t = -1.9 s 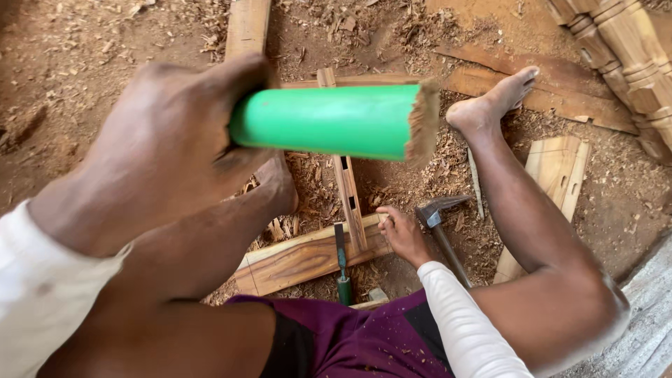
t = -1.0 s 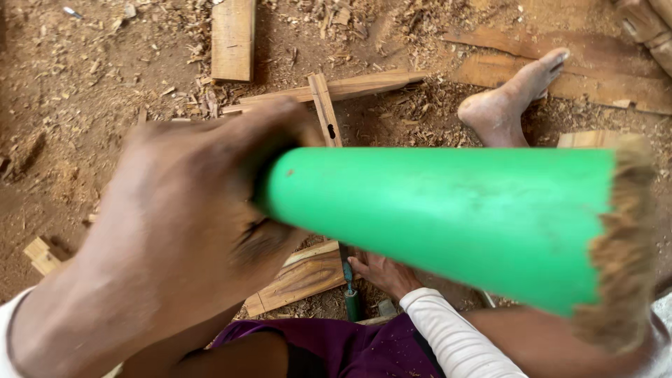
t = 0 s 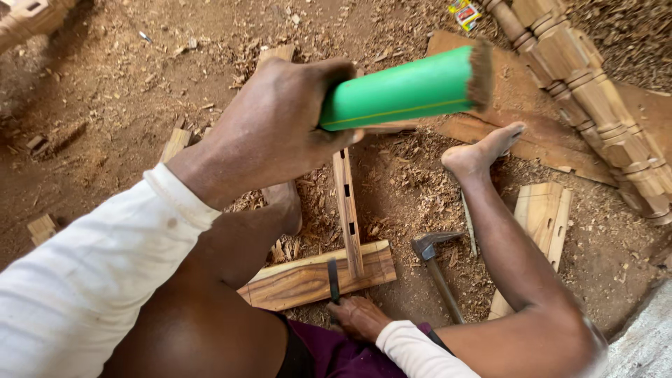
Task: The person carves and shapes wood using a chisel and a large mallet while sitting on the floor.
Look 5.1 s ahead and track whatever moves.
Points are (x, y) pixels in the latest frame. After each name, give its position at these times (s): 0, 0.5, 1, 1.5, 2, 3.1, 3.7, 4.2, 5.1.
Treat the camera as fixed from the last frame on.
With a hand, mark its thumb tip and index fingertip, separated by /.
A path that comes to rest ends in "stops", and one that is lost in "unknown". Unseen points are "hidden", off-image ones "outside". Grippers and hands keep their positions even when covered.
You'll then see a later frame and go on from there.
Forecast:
chisel with bright green handle: (388, 97) (374, 95) (347, 85) (340, 79) (375, 61) (314, 106) (349, 96) (345, 103) (375, 115)
narrow chisel with dark green handle: (335, 294) (394, 205) (374, 187) stops
metal adze hammer with wooden handle: (432, 259) (432, 259) (432, 259) (432, 259) (432, 259) (442, 251) (493, 233) (485, 209) (475, 206)
left hand: (359, 132)/(353, 103) (346, 133)/(344, 98) (335, 138)/(325, 100) (331, 132)/(311, 101) (361, 130)/(339, 62) (339, 102)/(330, 109) (376, 96)/(364, 93) (373, 98)/(365, 93) (400, 115)/(388, 113)
right hand: (334, 317)/(335, 307) (388, 225)/(392, 229) (351, 327)/(345, 304) outside/(313, 376) (394, 283)/(394, 267) (489, 152)/(489, 163) (437, 217)/(452, 214) (445, 190)/(448, 186) (434, 189)/(437, 185)

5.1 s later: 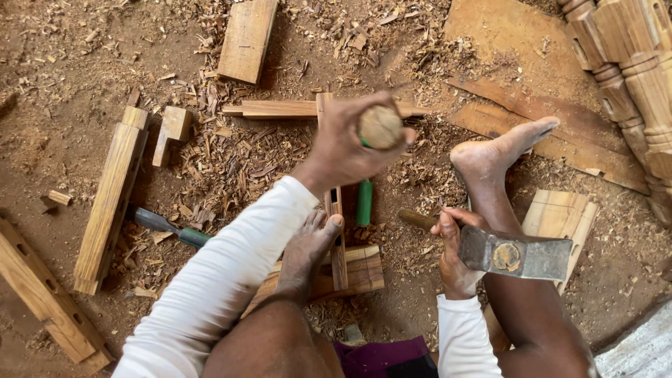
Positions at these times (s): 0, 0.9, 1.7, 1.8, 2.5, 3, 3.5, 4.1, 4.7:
chisel with bright green handle: (375, 130) (331, 117) (350, 124) (352, 130) (355, 121) (342, 127) (359, 122) (318, 206) (360, 108)
metal adze hammer with wooden handle: (494, 250) (473, 260) outside hidden (651, 260) outside (504, 253) (509, 265) (529, 267)
left hand: (412, 134)/(395, 127) (374, 111)/(357, 103) (388, 122)/(372, 115) (388, 127)/(373, 119) (383, 129)/(372, 110) (371, 130)/(363, 122) (396, 125)/(384, 124) (369, 201)/(374, 199) (375, 119)/(380, 74)
right hand: (445, 217)/(450, 211) (416, 224)/(420, 216) (577, 247)/(616, 198) outside (506, 171)/(526, 181) (456, 178)/(471, 165) (449, 218)/(453, 212) (456, 222)/(451, 222) (480, 228)/(483, 227)

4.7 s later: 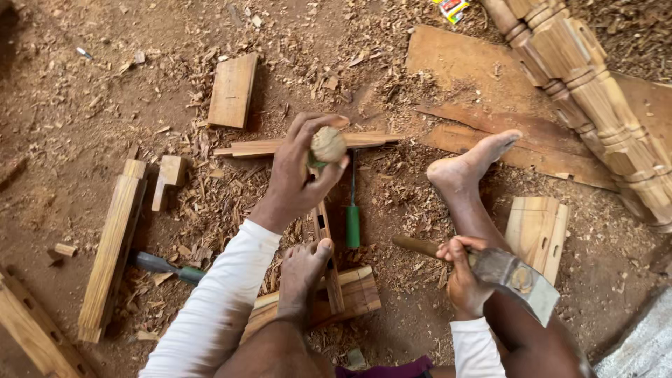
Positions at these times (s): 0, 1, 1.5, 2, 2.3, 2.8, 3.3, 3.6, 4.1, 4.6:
chisel with bright green handle: (326, 149) (297, 126) (287, 100) (310, 105) (314, 135) (316, 153) (315, 161) (307, 165) (302, 157) (323, 197)
metal adze hammer with wooden handle: (502, 272) (500, 264) (496, 259) (492, 252) (446, 222) (467, 193) (562, 199) (354, 172) (353, 177) (480, 259)
left hand: (340, 156)/(337, 121) (331, 115)/(320, 115) (310, 81)/(308, 79) (337, 94)/(330, 89) (342, 127)/(334, 121) (344, 147)/(334, 146) (346, 162)/(335, 148) (344, 167)/(334, 141) (334, 172)/(327, 145) (362, 187)/(350, 181)
right hand: (454, 242)/(457, 240) (452, 235)/(456, 234) (446, 232)/(452, 232) (443, 225)/(446, 220) (393, 230)/(397, 223) (382, 185)/(381, 168) (426, 203)/(445, 180) (368, 210)/(373, 207) (338, 189)/(345, 175) (428, 226)/(429, 229)

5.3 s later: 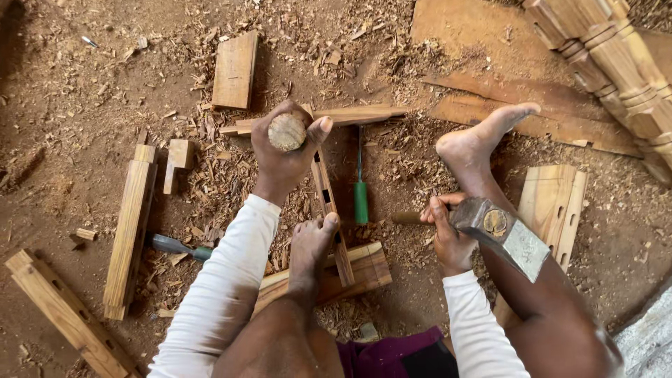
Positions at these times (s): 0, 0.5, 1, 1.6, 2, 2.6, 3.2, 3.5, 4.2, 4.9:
chisel with bright green handle: (287, 133) (282, 134) (320, 171) (296, 153) (298, 150) (334, 220) (267, 137) (273, 166) (247, 190) (247, 190)
narrow chisel with dark green handle: (360, 181) (360, 181) (360, 181) (360, 181) (360, 181) (360, 181) (360, 181) (360, 181) (396, 173) (326, 104)
metal adze hammer with wooden handle: (488, 224) (486, 224) (475, 240) (419, 206) (376, 196) (450, 232) (510, 252) (515, 261) (531, 265) (533, 251)
left hand: (328, 122)/(313, 126) (321, 121)/(308, 127) (353, 161)/(334, 158) (328, 155)/(308, 125) (331, 154)/(321, 140) (359, 220)/(347, 211) (303, 137)/(293, 131) (296, 164)/(273, 143) (372, 170)/(392, 158) (350, 108)/(326, 94)
right hand: (435, 202)/(439, 203) (433, 202)/(437, 204) (435, 238)/(403, 203) (322, 223)/(334, 166) (314, 232)/(318, 167) (398, 212)/(398, 202) (455, 230)/(456, 232) (465, 236)/(463, 240) (484, 237)/(478, 245) (484, 225)/(479, 233)

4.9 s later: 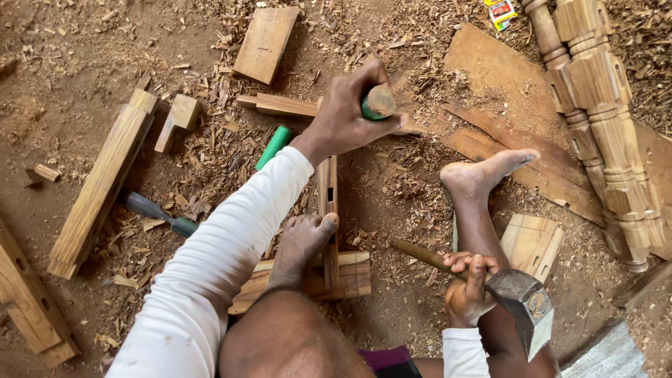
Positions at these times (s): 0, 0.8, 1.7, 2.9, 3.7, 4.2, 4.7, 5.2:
narrow chisel with dark green handle: (378, 104) (377, 112) (381, 121) (351, 130) (360, 178) (372, 116) (369, 117) (349, 126)
metal adze hammer with wooden handle: (517, 293) (516, 280) (507, 280) (390, 146) (458, 221) (484, 238) (477, 239) (419, 121)
left hand: (402, 117)/(385, 96) (404, 125)/(389, 116) (402, 138)/(393, 123) (379, 147)/(388, 126) (370, 200)/(373, 179) (393, 136)/(387, 124) (387, 137)/(383, 105) (375, 144)/(381, 125)
right hand: (478, 258)/(470, 264) (476, 246)/(472, 251) (467, 247)/(463, 250) (408, 190)/(399, 167) (423, 230)/(432, 180) (458, 242)/(465, 204) (450, 244)/(461, 205) (374, 152)/(380, 131)

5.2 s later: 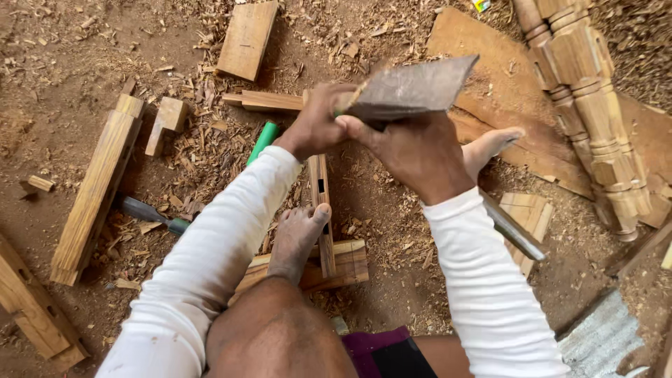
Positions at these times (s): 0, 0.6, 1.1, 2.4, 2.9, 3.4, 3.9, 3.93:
narrow chisel with dark green handle: (341, 108) (345, 117) (322, 137) (308, 112) (305, 109) (329, 131) hidden hidden
metal adze hammer with wooden handle: (410, 97) (472, 132) (408, 194) (488, 237) (489, 237) (470, 225) (360, 132) (374, 133)
left hand: (369, 125)/(373, 104) (364, 141)/(365, 116) (346, 149)/(331, 143) (345, 103)/(328, 110) (343, 99)/(325, 105) (361, 123)/(348, 125) (325, 122)/(316, 113) (324, 122)/(315, 112)
right hand: (368, 131)/(372, 110) (385, 150)/(427, 102) (351, 202)/(380, 146) (465, 243)/(466, 202) (471, 242)/(471, 201) (425, 213)/(442, 179) (347, 142)/(355, 85) (352, 146)/(362, 84)

